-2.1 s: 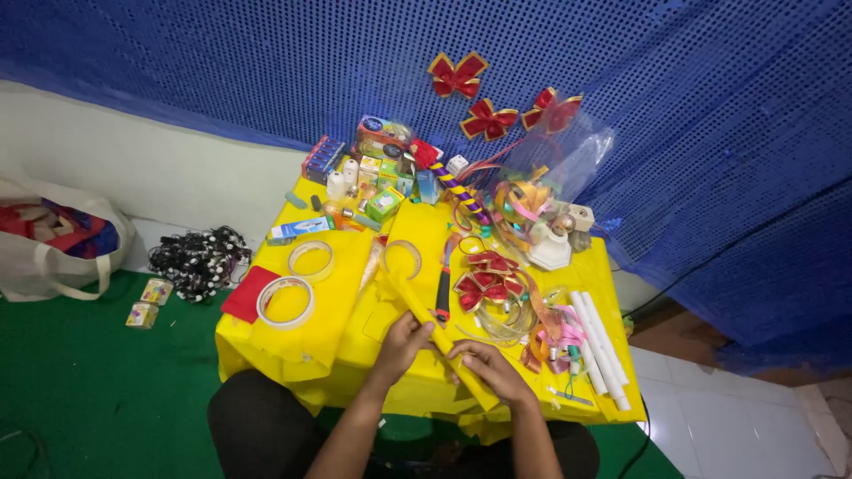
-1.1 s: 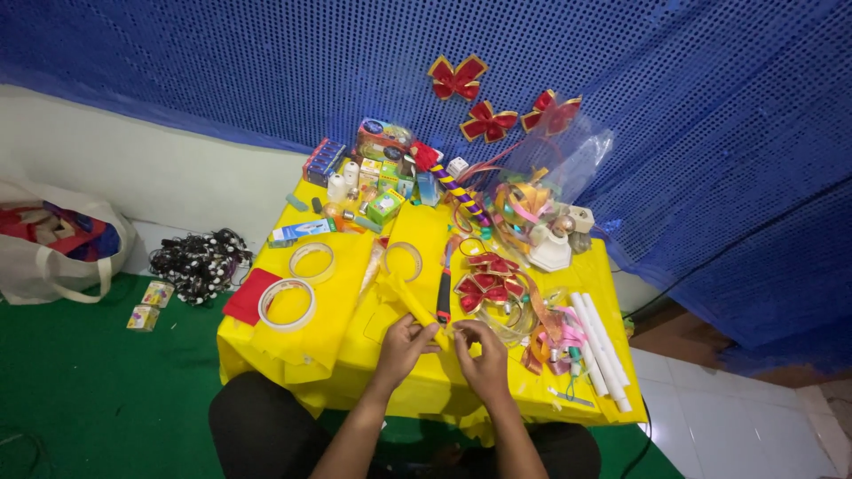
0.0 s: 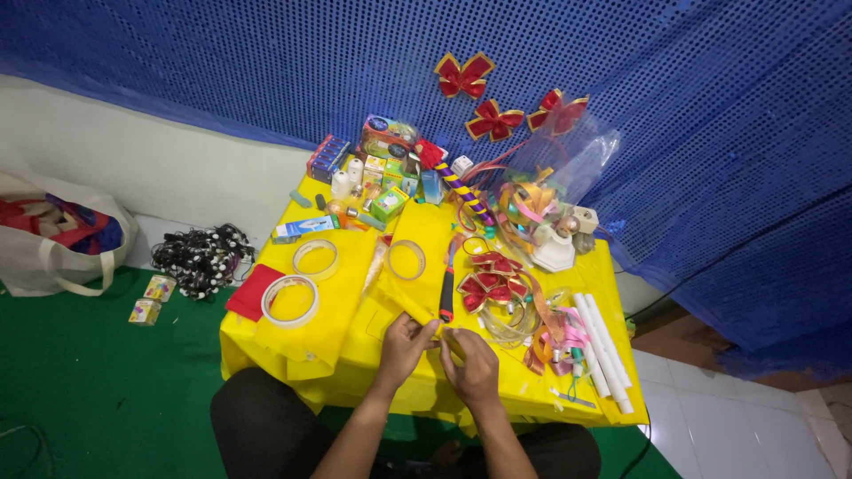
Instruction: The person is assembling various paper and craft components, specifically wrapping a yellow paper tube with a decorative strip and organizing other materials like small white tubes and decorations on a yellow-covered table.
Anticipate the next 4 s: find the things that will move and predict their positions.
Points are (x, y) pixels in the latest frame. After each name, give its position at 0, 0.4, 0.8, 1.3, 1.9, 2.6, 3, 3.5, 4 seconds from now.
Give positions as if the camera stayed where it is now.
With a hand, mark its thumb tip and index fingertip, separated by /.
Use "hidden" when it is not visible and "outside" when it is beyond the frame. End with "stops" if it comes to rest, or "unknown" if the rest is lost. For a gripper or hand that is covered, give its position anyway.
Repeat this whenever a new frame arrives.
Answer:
right hand: (446, 342)/(457, 331) (445, 342)/(459, 330) (441, 346)/(456, 325) (444, 352)/(447, 326) (447, 351)/(443, 327) (454, 368)/(444, 331) (453, 370)/(436, 338) (444, 363)/(457, 334) (440, 353)/(452, 340)

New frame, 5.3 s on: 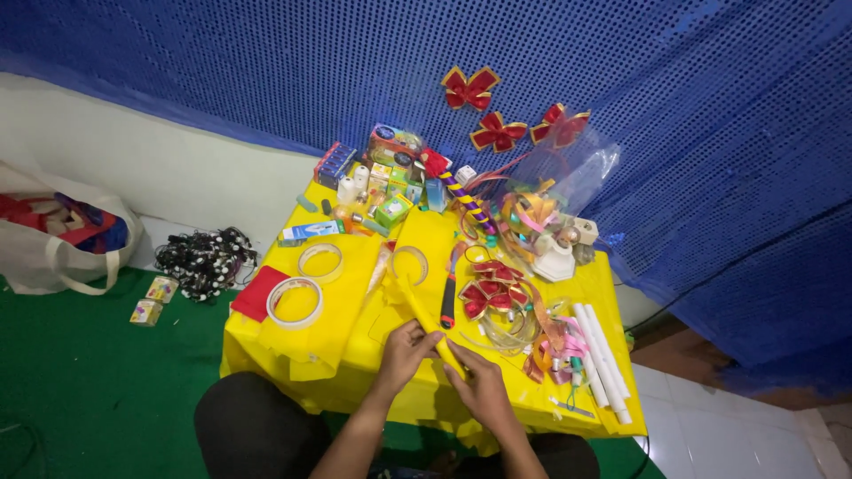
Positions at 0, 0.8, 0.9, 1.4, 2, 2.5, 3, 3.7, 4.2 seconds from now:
yellow wrapped paper tube: (438, 339) (451, 353) (452, 354) (457, 354) (455, 355) (453, 350) (454, 352) (456, 363) (452, 362)
left hand: (439, 337)/(441, 328) (411, 321)/(424, 311) (407, 320)/(420, 309) (421, 311)/(431, 303) (406, 311)/(422, 301) (413, 314)/(413, 311) (419, 318)/(414, 307) (413, 314)/(411, 317) (403, 312)/(400, 295)
right hand: (447, 372)/(450, 342) (464, 378)/(455, 366) (465, 378)/(457, 365) (465, 376)/(456, 364) (465, 377)/(457, 370) (463, 375)/(455, 364) (461, 376)/(453, 374) (462, 380)/(454, 373) (461, 383)/(454, 367)

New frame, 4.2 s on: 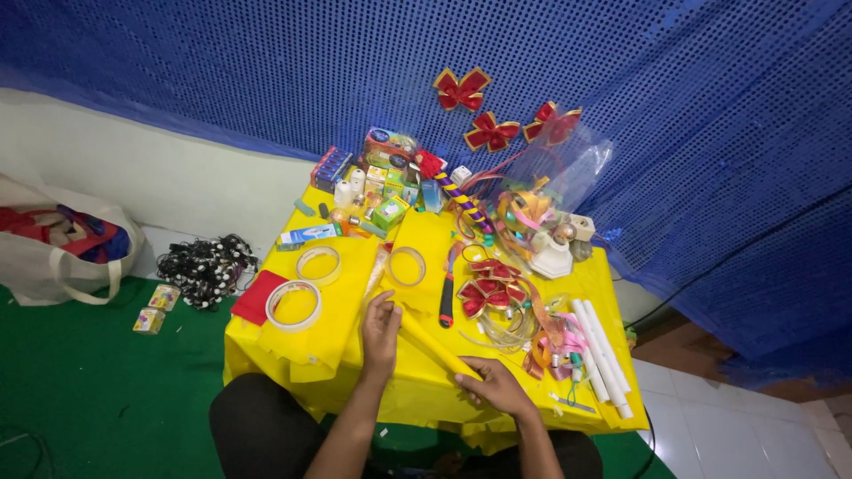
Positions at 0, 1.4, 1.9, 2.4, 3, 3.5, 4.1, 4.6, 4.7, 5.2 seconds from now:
left hand: (399, 311)/(395, 295) (416, 319)/(410, 320) (416, 320)/(411, 323) (417, 323)/(409, 323) (416, 322)/(411, 326) (418, 321)/(407, 325) (419, 314)/(414, 321) (420, 328)/(411, 327) stops
right hand: (458, 379)/(451, 364) (458, 378)/(452, 366) (462, 380)/(454, 366) (461, 379)/(452, 367) (461, 381)/(452, 370) (460, 377)/(452, 368) (465, 379)/(457, 376) (468, 380)/(459, 376) (469, 380)/(459, 376) (471, 381)/(464, 385)

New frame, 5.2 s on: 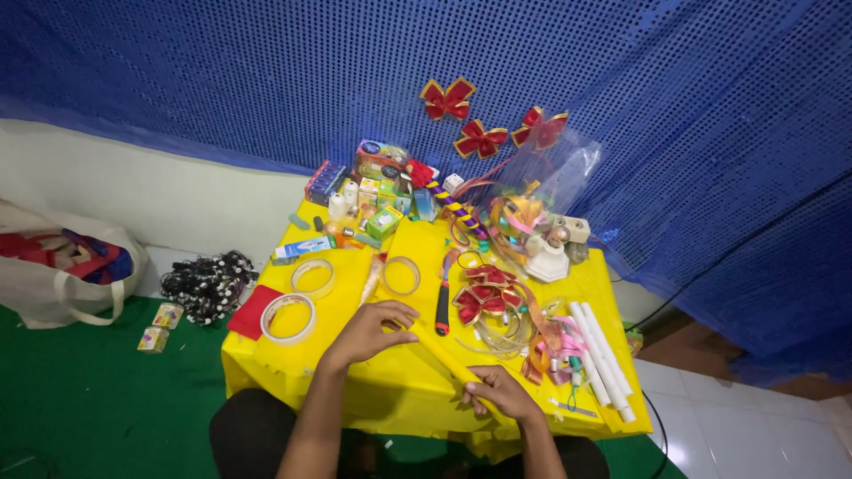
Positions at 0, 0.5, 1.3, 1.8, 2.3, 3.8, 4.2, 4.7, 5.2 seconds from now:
yellow wrapped paper tube: (457, 369) (456, 372) (440, 345) (444, 340) (433, 338) (420, 333) stops
left hand: (413, 341)/(404, 336) (410, 345)/(402, 337) (382, 329)/(379, 324) (413, 341)/(414, 318) (408, 334)/(415, 324) stops
right hand: (468, 386)/(461, 391) (468, 388)/(463, 397) (483, 363)/(479, 342) (488, 358)/(484, 343) (482, 364)/(494, 332) (472, 353)/(477, 336) (483, 351)/(480, 336) (481, 349)/(490, 339) (472, 353)/(473, 337)

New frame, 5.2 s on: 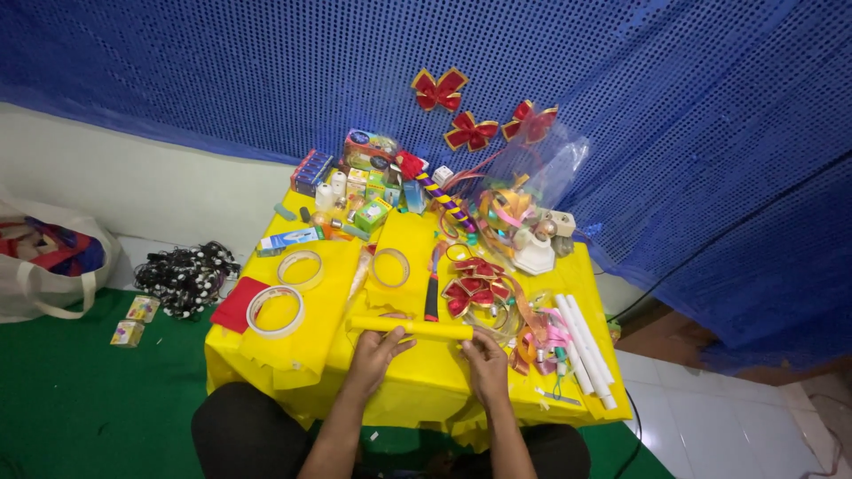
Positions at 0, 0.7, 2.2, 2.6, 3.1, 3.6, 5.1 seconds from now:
yellow wrapped paper tube: (411, 327) (410, 324) (416, 331) (421, 332) (413, 330) (413, 332) (424, 340)
left hand: (399, 332)/(403, 319) (397, 328)/(402, 317) (405, 341)/(408, 322) (407, 336)/(409, 324) (400, 328)/(404, 322) (400, 327)/(403, 322) (468, 476)/(473, 460)
right hand: (464, 345)/(465, 330) (469, 345)/(469, 335) (468, 338)/(462, 331) (466, 345)/(465, 331) (458, 351)/(460, 352) (474, 348)/(479, 341) (441, 355)/(450, 339)

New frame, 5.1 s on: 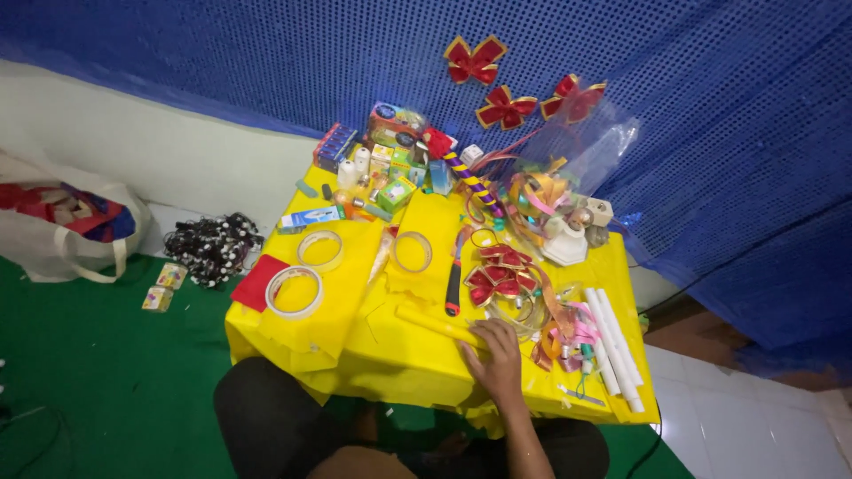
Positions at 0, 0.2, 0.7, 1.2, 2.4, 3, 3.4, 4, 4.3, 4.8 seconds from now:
yellow tape roll: (413, 253) (413, 253) (413, 253) (412, 252) (455, 349) (443, 356) stops
left hand: (483, 471)/(489, 455) (467, 381)/(468, 381) (419, 282)/(411, 271) (401, 272)/(407, 265) (438, 355)/(437, 337) (425, 351)/(424, 341) (418, 352)/(417, 347) (418, 349)/(417, 345) (419, 360)/(419, 350) (428, 368)/(425, 349)
right hand: (461, 344)/(472, 328) (465, 343)/(473, 327) (463, 340)/(474, 329) (464, 340)/(475, 330) (463, 363)/(473, 346) (443, 374)/(456, 360) (437, 377)/(449, 364) stops

